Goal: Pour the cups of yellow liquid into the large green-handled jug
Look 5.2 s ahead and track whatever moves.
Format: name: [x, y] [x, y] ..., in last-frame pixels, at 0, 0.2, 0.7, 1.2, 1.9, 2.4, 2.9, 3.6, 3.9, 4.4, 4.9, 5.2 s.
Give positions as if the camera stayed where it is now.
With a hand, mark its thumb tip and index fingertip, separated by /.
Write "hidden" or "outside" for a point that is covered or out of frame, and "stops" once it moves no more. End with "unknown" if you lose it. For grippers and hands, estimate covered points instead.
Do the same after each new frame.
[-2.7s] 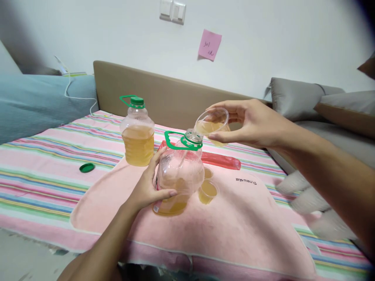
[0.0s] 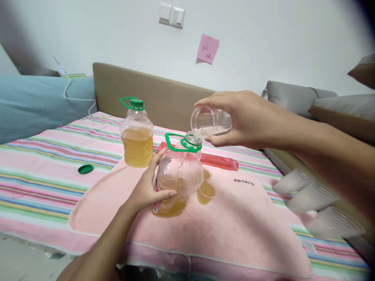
clear plastic cup: [211, 122] [209, 122] [198, 123] [195, 122] [197, 119] [209, 120] [236, 168] [228, 176] [223, 179] stops
right hand: [203, 142]/[191, 119] [204, 142]/[188, 117] [200, 125]/[181, 121] [197, 127]/[173, 126] [205, 126]/[175, 125] [205, 136]/[194, 107] [230, 165]/[233, 157] [224, 183]/[228, 171] [223, 186]/[226, 168] [223, 185]/[228, 162] [222, 186]/[246, 160] [223, 185]/[228, 167]

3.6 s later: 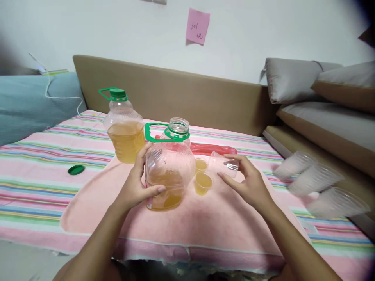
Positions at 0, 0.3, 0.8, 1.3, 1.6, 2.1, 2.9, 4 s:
clear plastic cup: [223, 165] [217, 169] [218, 167] [217, 167] [216, 169] [215, 169] [214, 169] [220, 167]
right hand: [218, 173]/[223, 160] [217, 176]/[219, 157] [218, 176]/[221, 150] [217, 177]/[241, 146] [217, 176]/[222, 156] [216, 176]/[227, 148] [216, 176]/[224, 152] [221, 174]/[225, 154]

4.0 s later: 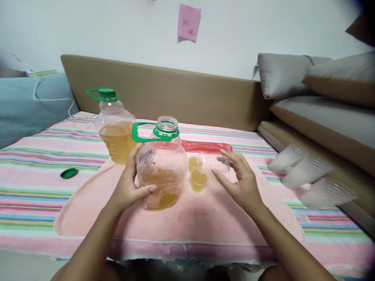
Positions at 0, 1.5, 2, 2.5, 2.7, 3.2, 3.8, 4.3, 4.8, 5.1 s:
clear plastic cup: [213, 164] hidden [337, 189] [335, 188] hidden hidden hidden hidden hidden hidden
clear plastic cup: [199, 181] [199, 181] [199, 181] [199, 181] [199, 181] [199, 180] [200, 182] [216, 162] [198, 126] [190, 126]
left hand: [157, 187]/[142, 144] [158, 183]/[135, 138] [154, 182]/[134, 139] [155, 180]/[134, 140] [155, 181]/[137, 141] [155, 184]/[141, 145] stops

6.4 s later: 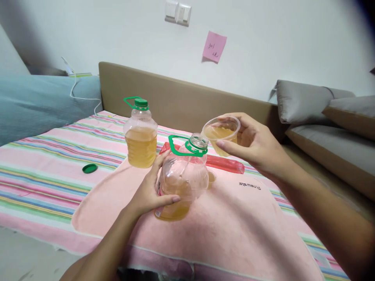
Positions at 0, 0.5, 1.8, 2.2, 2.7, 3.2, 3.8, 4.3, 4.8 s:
clear plastic cup: [221, 137] [223, 134] [224, 129] [223, 128] [223, 126] [222, 124] [215, 121] [207, 122] [206, 124]
right hand: [213, 143]/[217, 125] [213, 145]/[216, 124] [211, 149]/[211, 124] [211, 149]/[208, 125] [212, 147]/[208, 125] [210, 147]/[203, 121] [208, 146]/[194, 127] [208, 149]/[188, 129] [199, 151]/[184, 135]

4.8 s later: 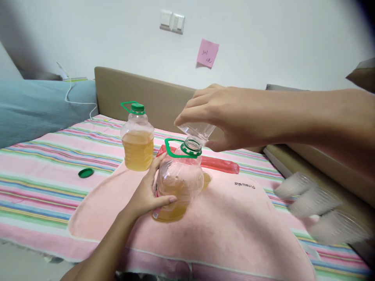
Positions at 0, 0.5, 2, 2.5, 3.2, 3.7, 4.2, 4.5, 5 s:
clear plastic cup: [197, 128] [211, 126] [218, 164] stops
left hand: [176, 199]/[165, 154] [177, 198]/[165, 154] [172, 196]/[162, 156] [171, 197]/[158, 155] [171, 196]/[159, 155] stops
right hand: [193, 152]/[179, 138] [203, 145]/[195, 122] [216, 169]/[226, 155] [214, 170]/[221, 153] [216, 169]/[222, 154] [217, 170]/[222, 156] [217, 170]/[229, 152] [217, 171]/[221, 156] [217, 170]/[221, 156]

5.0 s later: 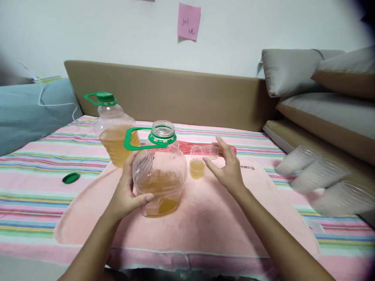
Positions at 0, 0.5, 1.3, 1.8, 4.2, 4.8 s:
right hand: [206, 158]/[209, 142] [207, 157]/[208, 142] [207, 158]/[210, 139] [211, 154]/[218, 144] [325, 162]/[345, 151] [190, 175]/[199, 160]

